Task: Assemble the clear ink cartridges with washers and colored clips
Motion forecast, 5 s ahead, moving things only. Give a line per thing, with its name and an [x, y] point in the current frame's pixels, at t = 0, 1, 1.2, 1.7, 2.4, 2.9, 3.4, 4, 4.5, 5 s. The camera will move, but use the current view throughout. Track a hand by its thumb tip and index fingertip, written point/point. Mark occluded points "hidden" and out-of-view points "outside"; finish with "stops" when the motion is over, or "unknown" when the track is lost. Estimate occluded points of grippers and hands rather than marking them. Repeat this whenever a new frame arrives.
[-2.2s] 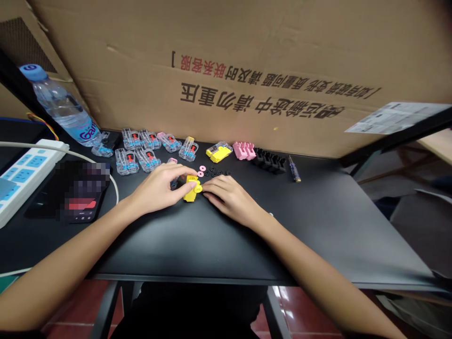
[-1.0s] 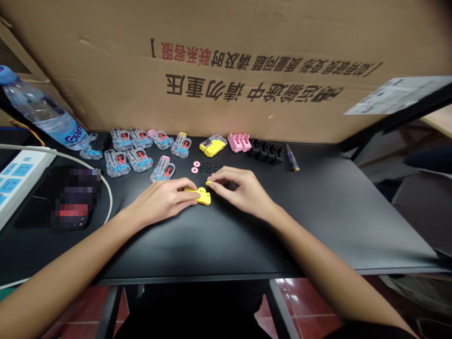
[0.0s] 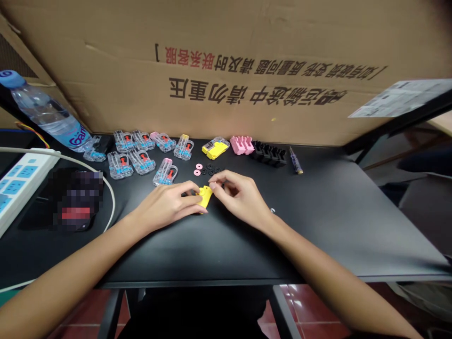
yellow plastic clip: [204, 196] [210, 192] [211, 191] [211, 191] [212, 182] [210, 188] [209, 190] [213, 178] [208, 194] [202, 200]
clear cartridge with pink tip: [165, 172] [179, 183] [181, 187] [185, 190] [188, 187] [192, 192] [193, 192] [200, 178] [195, 194] [193, 196]
left hand: [205, 211]/[200, 205] [181, 192]/[184, 179] [184, 194]/[186, 183] [190, 203]/[189, 183] [192, 173]/[190, 171] [199, 186]/[200, 175] [198, 190]/[200, 174] [203, 191]/[196, 184] [194, 207]/[194, 179] [202, 216]/[195, 184]
right hand: [210, 184]/[209, 186] [209, 198]/[207, 192] [209, 198]/[207, 192] [208, 198]/[204, 188] [208, 183]/[213, 193] [205, 189]/[203, 194] [206, 192]/[196, 188] [215, 176]/[203, 177] [208, 195]/[207, 186] [200, 194]/[208, 209]

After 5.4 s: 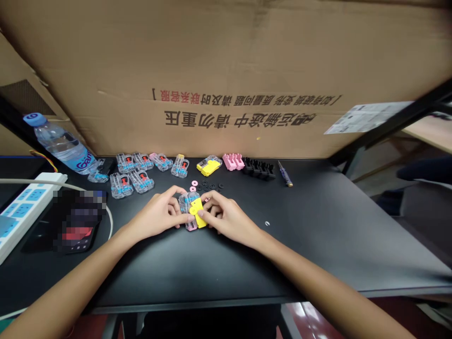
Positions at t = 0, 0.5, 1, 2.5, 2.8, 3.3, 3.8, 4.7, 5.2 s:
yellow plastic clip: [198, 212] [224, 179] [207, 165] [196, 197] [200, 197] [203, 200] [202, 204] [205, 202] [205, 198]
clear cartridge with pink tip: [188, 209] [215, 178] [199, 167] [186, 196] [186, 198] [183, 204] [184, 204] [171, 196] [166, 190]
left hand: [195, 221]/[188, 199] [184, 203]/[186, 190] [185, 208]/[188, 196] [187, 189]/[186, 180] [187, 191]/[188, 180] [186, 192]/[192, 187] [189, 195]/[193, 188] [173, 194]/[170, 185] [178, 178]/[179, 164]
right hand: [198, 212]/[199, 203] [221, 177]/[221, 164] [208, 164]/[203, 151] [199, 208]/[193, 185] [205, 205]/[197, 185] [197, 211]/[194, 191] [199, 210]/[193, 195] [201, 207]/[199, 198] [203, 204]/[201, 196]

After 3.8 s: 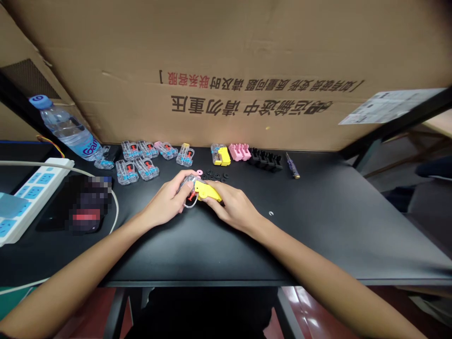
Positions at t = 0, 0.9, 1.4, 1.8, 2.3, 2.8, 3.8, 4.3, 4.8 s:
yellow plastic clip: [207, 192] [210, 191] [210, 186] [217, 182] [217, 181] [224, 174] [210, 191] [208, 192] [205, 195]
clear cartridge with pink tip: [189, 191] [176, 184] [171, 176] [167, 170] stops
clear cartridge with yellow tip: [185, 155] [185, 155] [187, 156] [189, 157] [195, 158] [194, 141] [195, 195] [195, 196] [193, 201]
left hand: [195, 182]/[198, 176] [178, 181]/[175, 173] [184, 166]/[185, 152] [192, 164]/[191, 155] [188, 164]/[195, 158] [195, 143]/[194, 132] [197, 177]/[203, 176] [196, 178]/[203, 176] [197, 181]/[202, 175]
right hand: [204, 198]/[198, 184] [206, 195]/[204, 186] [208, 192]/[206, 184] [211, 186]/[210, 180] [213, 185]/[211, 181] [220, 177]/[217, 170] [212, 196]/[201, 172] [209, 199]/[199, 177] [208, 202]/[199, 176]

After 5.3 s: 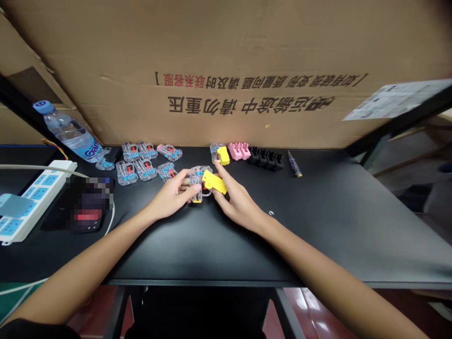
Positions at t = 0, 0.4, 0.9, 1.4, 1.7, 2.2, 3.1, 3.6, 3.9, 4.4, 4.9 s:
yellow plastic clip: [214, 182] [214, 171] [206, 179] [210, 154] [202, 157] stops
clear cartridge with yellow tip: [198, 183] [195, 172] [196, 177] [201, 153] stops
pink plastic clip: [235, 151] [235, 151] [235, 151] [235, 151] [235, 151] [235, 151] [239, 154] [237, 156] [200, 192] [201, 194] [199, 198]
left hand: [204, 184]/[200, 176] [198, 175]/[192, 176] [204, 180]/[198, 178] [181, 173]/[184, 180] [183, 177]/[185, 183] [176, 173]/[177, 173] [180, 179]/[180, 171] [183, 179]/[185, 173] [192, 184]/[195, 179] [207, 211]/[205, 179] [206, 213]/[206, 181]
right hand: [214, 191]/[213, 159] [219, 175]/[215, 165] [206, 189]/[209, 166] [207, 147]/[210, 150] [212, 149]/[221, 153] [205, 168]/[198, 162] [235, 159]/[241, 155] [236, 157]/[243, 159] [202, 191]/[206, 188] [214, 187]/[213, 186] [212, 183]/[212, 186]

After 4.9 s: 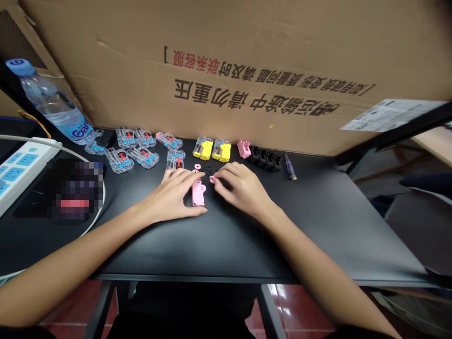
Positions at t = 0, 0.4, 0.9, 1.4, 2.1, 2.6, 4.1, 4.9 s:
pink plastic clip: [198, 193] [197, 194] [198, 196] [198, 195] [197, 196] [197, 195] [207, 196] [203, 198]
pink washer: [213, 180] [205, 189] [205, 189] [204, 190] [205, 189] [204, 189] hidden hidden
left hand: [204, 209]/[207, 175] [205, 209]/[206, 176] [206, 210]/[208, 177] [205, 209]/[208, 177] [206, 209]/[208, 178] [205, 209]/[208, 178] [205, 196]/[206, 188] [206, 203]/[203, 194]
right hand: [214, 178]/[213, 181] [204, 190]/[209, 195] [200, 189]/[213, 197] [198, 194]/[211, 200] [199, 191]/[213, 198] [194, 191]/[208, 200] [218, 178]/[214, 179] [211, 184]/[207, 186]

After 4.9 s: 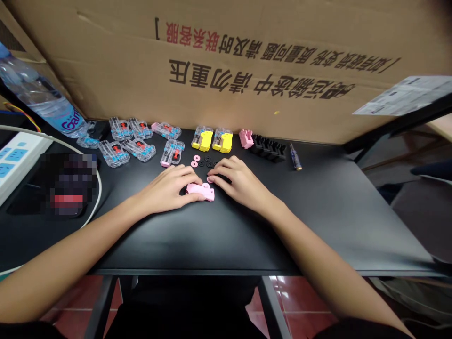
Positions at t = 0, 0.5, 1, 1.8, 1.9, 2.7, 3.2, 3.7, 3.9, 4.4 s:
clear cartridge with pink tip: [172, 153] [172, 153] [172, 153] [172, 153] [172, 153] [172, 153] [175, 150] [175, 157] [176, 162] [183, 182]
pink plastic clip: [201, 192] [200, 195] [201, 195] [201, 194] [201, 194] [200, 191] [194, 185] [203, 180] stops
pink washer: [210, 179] [213, 180] [208, 189] [207, 189] [206, 190] hidden hidden hidden hidden hidden
left hand: [205, 196]/[202, 187] [204, 202]/[204, 191] [204, 202]/[204, 193] [203, 201]/[203, 192] [203, 201]/[203, 191] [202, 200]/[201, 188] [175, 157]/[179, 157] [176, 160]/[180, 152] [182, 176]/[179, 146] [185, 203]/[189, 170]
right hand: [210, 177]/[206, 179] [210, 181]/[209, 180] [208, 191]/[206, 189] [203, 193]/[205, 189] [203, 196]/[207, 183] [202, 187]/[206, 175] [202, 185]/[195, 176] [201, 188]/[198, 178] [208, 185]/[200, 177] [210, 184]/[202, 177]

